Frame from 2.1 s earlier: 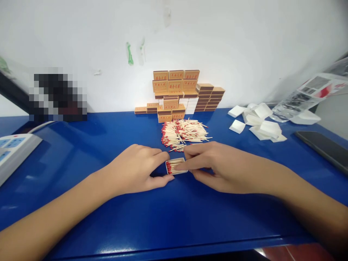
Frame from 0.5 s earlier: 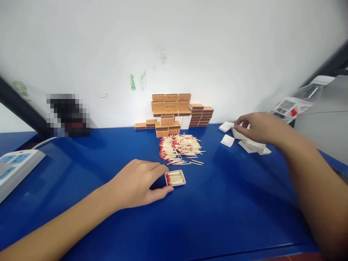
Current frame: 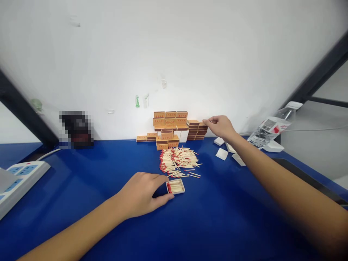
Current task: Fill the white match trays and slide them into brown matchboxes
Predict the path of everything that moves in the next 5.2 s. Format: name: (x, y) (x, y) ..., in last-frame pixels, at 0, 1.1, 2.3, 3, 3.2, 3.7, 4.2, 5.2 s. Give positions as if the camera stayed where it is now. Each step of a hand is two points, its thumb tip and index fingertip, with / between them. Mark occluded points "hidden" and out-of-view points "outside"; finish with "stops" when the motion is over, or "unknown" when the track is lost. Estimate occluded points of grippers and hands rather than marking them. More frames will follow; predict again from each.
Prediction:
white match tray: (176, 187) (176, 186) (187, 171) (187, 165) (188, 166) hidden hidden hidden
brown matchbox sleeve: (193, 121) (171, 170) (167, 171) (172, 165) (175, 167) (175, 164) (143, 139) (144, 134)
left hand: (172, 195)/(169, 186) (166, 178)/(166, 165) (163, 179)/(164, 167) (168, 172)/(166, 162) (171, 175)/(169, 161) (169, 171)/(169, 159) (145, 145)/(139, 139) (141, 136)/(136, 132)
right hand: (203, 121)/(206, 126) (180, 169)/(183, 176) (193, 178)/(186, 166) (191, 172)/(186, 161) (188, 175)/(182, 163) (181, 176)/(174, 161) (187, 173)/(178, 159) (209, 146)/(204, 147)

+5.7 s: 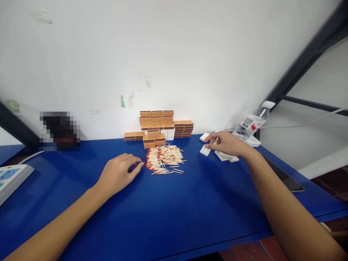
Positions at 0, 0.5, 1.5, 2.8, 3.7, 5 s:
white match tray: (205, 151) (182, 170) (162, 185) stops
small bunch of red-tipped matches: hidden hidden hidden hidden (178, 168) (170, 169)
left hand: (142, 163)/(141, 163) (159, 185)/(157, 172) (160, 190)/(156, 182) stops
right hand: (204, 145)/(206, 143) (177, 173)/(181, 163) (179, 169)/(183, 172) (179, 164)/(172, 164) (180, 167)/(182, 168) (173, 168)/(177, 171)

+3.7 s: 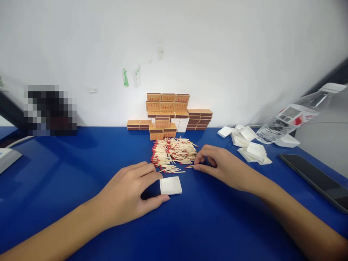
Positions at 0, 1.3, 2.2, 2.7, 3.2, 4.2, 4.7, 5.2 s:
white match tray: (171, 186) (172, 186) (170, 185) (171, 184) (170, 184) (171, 188) (171, 189) (175, 192)
small bunch of red-tipped matches: (192, 166) (183, 167) (170, 186) (171, 185) (171, 187) (171, 192) (173, 194) (177, 197)
left hand: (167, 193)/(164, 180) (167, 194)/(164, 182) (168, 193)/(164, 182) (168, 193)/(164, 181) (168, 194)/(163, 182) (170, 199)/(165, 184) (170, 201)/(164, 185) (176, 203)/(169, 190)
right hand: (194, 165)/(197, 167) (187, 166)/(192, 171) (181, 184)/(181, 189) (184, 182)/(185, 187) (182, 184)/(182, 188) (178, 189)/(177, 193) (180, 186)/(179, 189) (182, 186)/(185, 193)

